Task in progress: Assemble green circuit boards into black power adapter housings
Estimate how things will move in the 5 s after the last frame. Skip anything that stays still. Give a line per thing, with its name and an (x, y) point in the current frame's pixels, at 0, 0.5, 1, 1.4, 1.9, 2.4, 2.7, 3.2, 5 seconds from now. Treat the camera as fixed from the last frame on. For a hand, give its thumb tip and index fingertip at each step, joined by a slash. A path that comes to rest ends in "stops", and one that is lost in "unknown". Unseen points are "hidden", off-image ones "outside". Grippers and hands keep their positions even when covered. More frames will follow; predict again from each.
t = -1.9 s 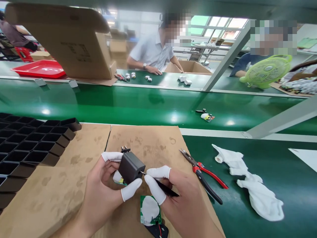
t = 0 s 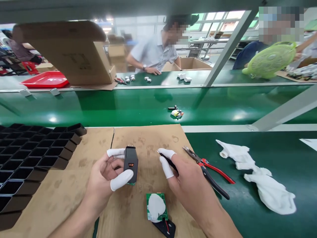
black adapter housing: (131, 165) (132, 167) (137, 174) (136, 176) (134, 184) (127, 186) (130, 189) (133, 193) (136, 193)
green circuit board with black plug cover: (130, 147) (137, 150) (147, 166) (137, 185) (134, 191) (130, 195) (135, 194) (134, 197) (145, 197)
black tweezers: (169, 163) (170, 159) (170, 155) stops
red and black pliers: (205, 167) (205, 167) (205, 167) (205, 167) (205, 167) (205, 167) (205, 167) (205, 167) (187, 223)
left hand: (134, 169)/(126, 149) (131, 169)/(132, 154) (140, 185)/(134, 163) (142, 194)/(132, 164) (127, 188)/(118, 193) (138, 191)/(119, 190) (145, 191)/(118, 185) (151, 195)/(121, 182) (125, 192)/(141, 186)
right hand: (165, 158)/(156, 156) (154, 170)/(150, 156) (137, 179)/(141, 162) (139, 193)/(137, 181) (139, 191)/(134, 182) (128, 213)/(123, 186) (128, 220)/(130, 173) (128, 223)/(129, 177) outside

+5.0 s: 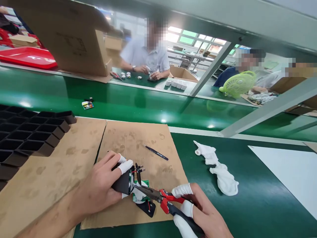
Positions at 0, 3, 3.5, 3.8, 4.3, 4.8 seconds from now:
black adapter housing: (123, 181) (103, 157) (88, 163) (76, 168) (50, 179) (36, 171)
green circuit board with black plug cover: (135, 180) hidden hidden hidden hidden (161, 175)
red and black pliers: (166, 200) hidden hidden hidden hidden (192, 156)
row of four black adapter housings: hidden hidden hidden (52, 119) (54, 126) (78, 141)

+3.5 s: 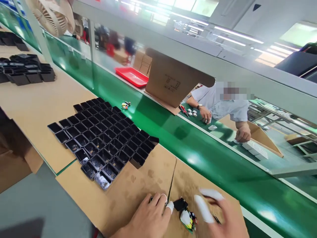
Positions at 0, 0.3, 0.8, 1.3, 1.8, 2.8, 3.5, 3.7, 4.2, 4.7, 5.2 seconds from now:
black adapter housing: (146, 194) (140, 194) (127, 194) (125, 184) (126, 193) stops
green circuit board with black plug cover: (186, 217) (186, 217) (186, 217) (186, 217) (186, 217) hidden outside outside outside outside outside
black adapter housing: hidden hidden hidden (148, 198) (143, 220) (151, 225) outside outside outside outside outside
row of four black adapter housings: hidden (147, 148) (143, 150) (155, 175) (164, 190) stops
left hand: (164, 218)/(164, 213) (137, 199)/(140, 198) (112, 212)/(130, 188) (111, 208)/(128, 189) (150, 214)/(142, 207) (155, 225)/(146, 213) outside outside outside outside/(278, 236) outside
right hand: (201, 201)/(200, 189) (136, 163)/(154, 133) (130, 167)/(145, 140) (153, 204)/(155, 168) (196, 215)/(191, 207) unknown

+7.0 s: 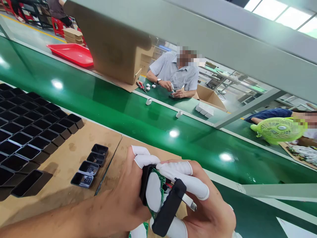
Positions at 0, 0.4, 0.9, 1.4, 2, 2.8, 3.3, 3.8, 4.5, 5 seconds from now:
green circuit board with black plug cover: (158, 193) (157, 192) (157, 191) (153, 186) (156, 185) (154, 187) (149, 169) (147, 174) (147, 178) (151, 181)
black adapter housing: (146, 185) (146, 185) (146, 184) (146, 182) (148, 183) (146, 183) (143, 166) (142, 167) (143, 172) (146, 176)
left hand: (148, 199)/(162, 171) (150, 196)/(160, 172) (150, 200)/(161, 171) (152, 198)/(162, 171) (160, 196)/(156, 165) (162, 197)/(162, 162) (155, 171)/(148, 153) (153, 173)/(149, 152) (160, 174)/(152, 155) (159, 181)/(153, 160)
right hand: (147, 217)/(165, 168) (144, 215)/(162, 165) (146, 209)/(162, 164) (143, 204)/(153, 162) (163, 186)/(157, 157) (147, 198)/(152, 165) (154, 171)/(146, 153) (154, 180)/(145, 156) (135, 184)/(141, 155) (163, 177)/(145, 160)

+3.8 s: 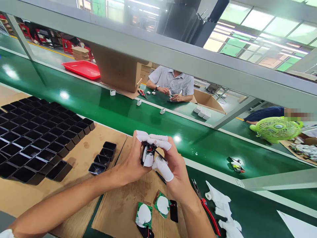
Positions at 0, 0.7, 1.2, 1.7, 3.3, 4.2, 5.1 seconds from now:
green circuit board with black plug cover: (149, 155) (150, 158) (152, 159) (151, 157) outside outside (142, 170)
black adapter housing: (146, 154) (146, 156) (149, 159) (147, 157) outside outside (141, 180)
left hand: (155, 160)/(150, 142) (160, 159)/(153, 143) (159, 164)/(154, 146) (155, 162)/(153, 145) outside outside (149, 191)/(139, 172)
right hand: (154, 155)/(147, 140) (141, 162)/(145, 139) (159, 150)/(148, 142) (141, 157)/(146, 145) outside outside (160, 181)/(164, 180)

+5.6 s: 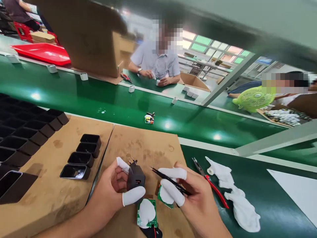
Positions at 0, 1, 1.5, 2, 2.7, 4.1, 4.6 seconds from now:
green circuit board with black plug cover: (133, 163) (127, 162) (126, 160) (121, 154) (123, 154) (135, 156) (131, 155)
black tweezers: (171, 182) (166, 195) (163, 195) (156, 190) (155, 191) (168, 170) (157, 159)
black adapter housing: (136, 179) (133, 179) (133, 178) (131, 173) (132, 174) (137, 170) (136, 168)
left hand: (145, 187)/(130, 174) (142, 185)/(129, 175) (143, 184)/(127, 172) (135, 177)/(123, 167) (137, 177)/(125, 166) (145, 183)/(132, 163) (144, 173)/(131, 163)
right hand: (159, 178)/(155, 174) (155, 191)/(148, 187) (154, 186)/(151, 194) (150, 180)/(145, 177) (148, 182)/(145, 193) (166, 169)/(158, 162) (141, 192)/(145, 161)

